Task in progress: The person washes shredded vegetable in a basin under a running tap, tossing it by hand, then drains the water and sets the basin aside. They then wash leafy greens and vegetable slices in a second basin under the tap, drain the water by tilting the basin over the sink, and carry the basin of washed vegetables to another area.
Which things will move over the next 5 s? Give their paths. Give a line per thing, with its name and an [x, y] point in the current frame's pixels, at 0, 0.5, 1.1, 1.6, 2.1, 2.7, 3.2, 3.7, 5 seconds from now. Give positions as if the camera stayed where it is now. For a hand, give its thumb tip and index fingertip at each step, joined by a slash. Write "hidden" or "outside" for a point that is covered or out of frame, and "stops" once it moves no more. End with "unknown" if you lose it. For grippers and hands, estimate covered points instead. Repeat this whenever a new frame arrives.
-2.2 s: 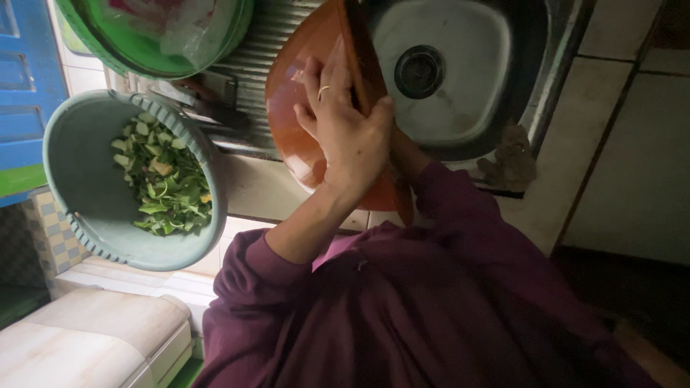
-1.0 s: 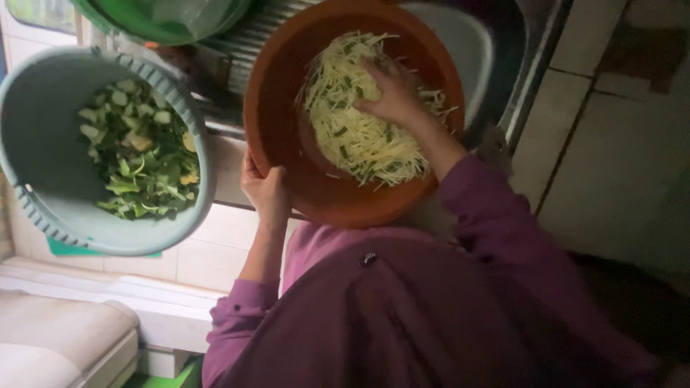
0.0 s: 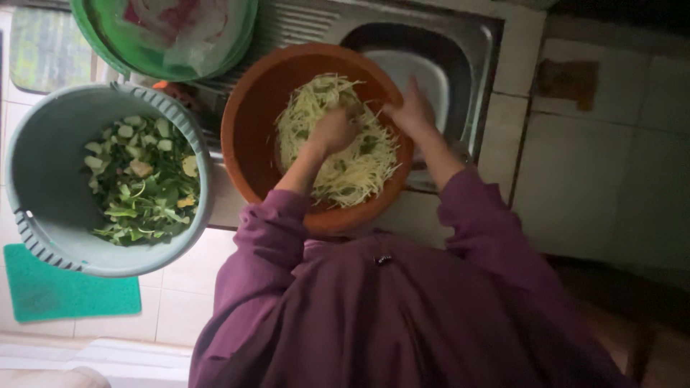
orange plastic basin: [317, 138] [311, 142] [555, 95] [616, 162] [606, 170] stops
pale shredded vegetable: [336, 141] [334, 144] [546, 115] [595, 178] [588, 184] stops
grey-blue plastic basin: [108, 180] [108, 180] [99, 176] [258, 159] [404, 96] stops
leafy greens and vegetable slices: [143, 180] [143, 180] [134, 178] [279, 164] [400, 106] [415, 89] stops
left hand: [355, 126]/[358, 108] [289, 161]/[280, 141] [146, 237]/[161, 235] [257, 244]/[257, 242] [370, 147]/[371, 146] unknown
right hand: [381, 103]/[395, 82] [384, 132]/[380, 130] [598, 146]/[600, 141] [582, 216]/[587, 218] [553, 130]/[562, 120] [419, 70]/[421, 70] [414, 67]/[416, 60] outside [391, 151]/[394, 151]

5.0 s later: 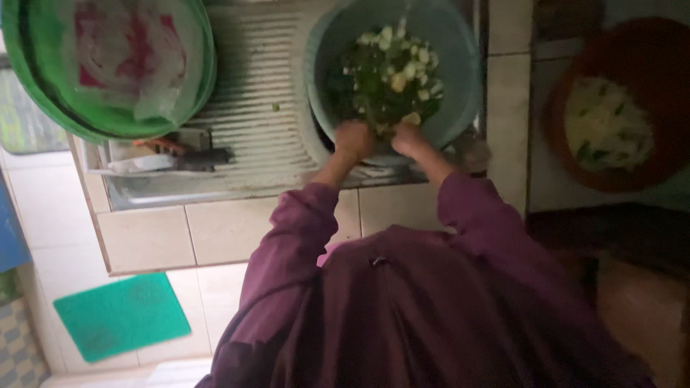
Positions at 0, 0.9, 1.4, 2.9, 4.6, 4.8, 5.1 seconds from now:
grey-blue plastic basin: [392, 75] [393, 87] [393, 87] [408, 68] hidden hidden [399, 104]
leafy greens and vegetable slices: [385, 79] [383, 80] [394, 94] stops
left hand: [375, 137]/[368, 134] [390, 105]/[388, 118] [375, 8]/[393, 6] [400, 137]/[390, 126] unknown
right hand: [389, 135]/[391, 133] [371, 82]/[372, 88] outside outside unknown

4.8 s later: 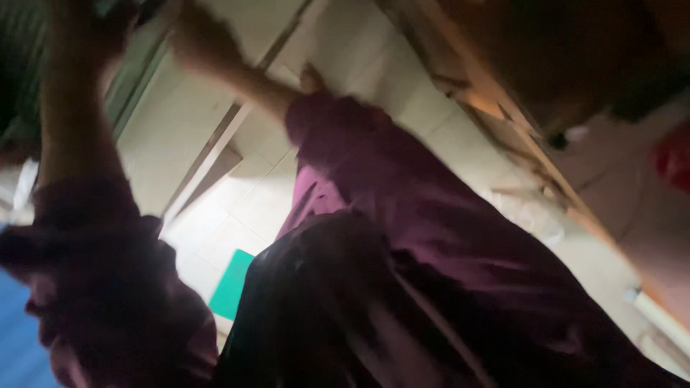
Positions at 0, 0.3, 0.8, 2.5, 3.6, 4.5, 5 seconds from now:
left hand: outside outside [226, 19]/[216, 20] outside [194, 24]/outside [191, 28]/outside [198, 27]/outside
right hand: [173, 39]/[162, 2] [201, 24]/[173, 1] [229, 3]/[234, 5] outside outside outside outside

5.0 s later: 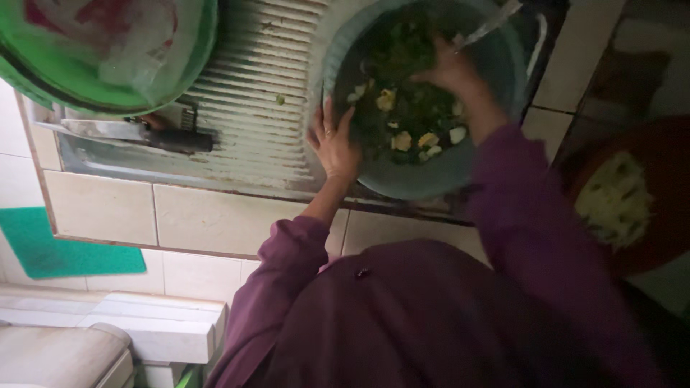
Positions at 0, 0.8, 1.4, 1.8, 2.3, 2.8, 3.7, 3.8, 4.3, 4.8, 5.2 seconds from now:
leafy greens and vegetable slices: [412, 97] [406, 110] [417, 104] [412, 88] [406, 100] [412, 109] [407, 96] [410, 95] [402, 120] [411, 102] [410, 108]
left hand: [349, 144]/[351, 110] [350, 138]/[356, 106] [351, 134]/[358, 105] [350, 137]/[356, 106] [352, 140]/[355, 108] [349, 140]/[353, 111] [348, 135]/[354, 105] [349, 136]/[353, 108] [347, 140]/[347, 108] [347, 138]/[348, 104] [361, 133]/[349, 103]
right hand: [421, 75]/[436, 44] [376, 62]/[393, 37] [422, 169]/[405, 140] [413, 78]/[429, 42] [416, 107]/[429, 97] [363, 118]/[361, 101] [416, 99]/[423, 65] [427, 99]/[425, 74] [371, 114]/[377, 107] [345, 102]/[350, 100] [422, 119]/[429, 91]

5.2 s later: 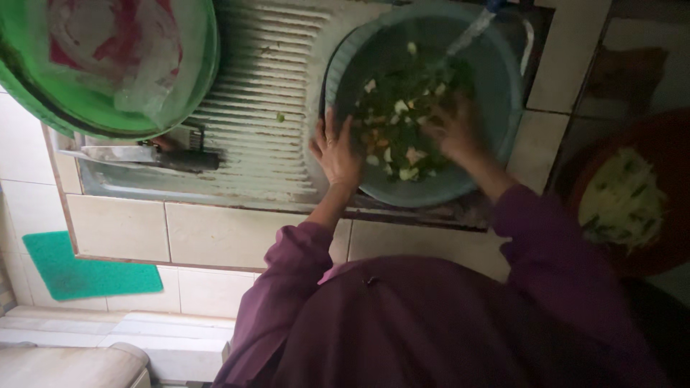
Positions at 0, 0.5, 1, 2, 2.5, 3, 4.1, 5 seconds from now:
right hand: [422, 128]/[427, 101] [404, 80]/[411, 55] [387, 89]/[408, 79] [420, 141]/[418, 109] [390, 95]/[403, 60] [419, 98]/[420, 107] [373, 81]/[397, 64] [411, 105]/[420, 87]

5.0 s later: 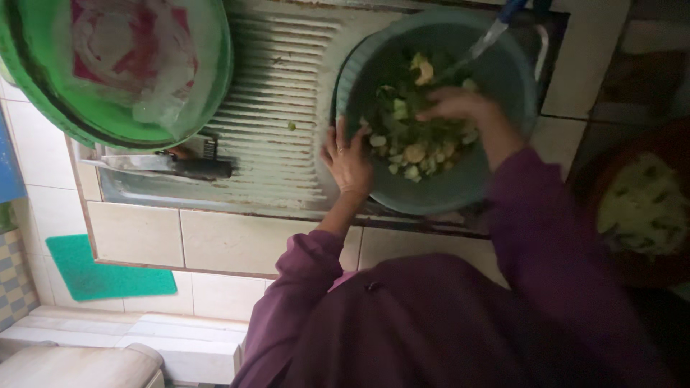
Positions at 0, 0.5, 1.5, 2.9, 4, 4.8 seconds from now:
leafy greens and vegetable slices: [420, 119] [429, 123] [436, 132] stops
left hand: [364, 154]/[364, 129] [361, 159]/[363, 131] [406, 76]/[402, 49] outside outside outside
right hand: [423, 110]/[432, 92] [395, 157]/[385, 135] outside/[464, 1] outside outside outside

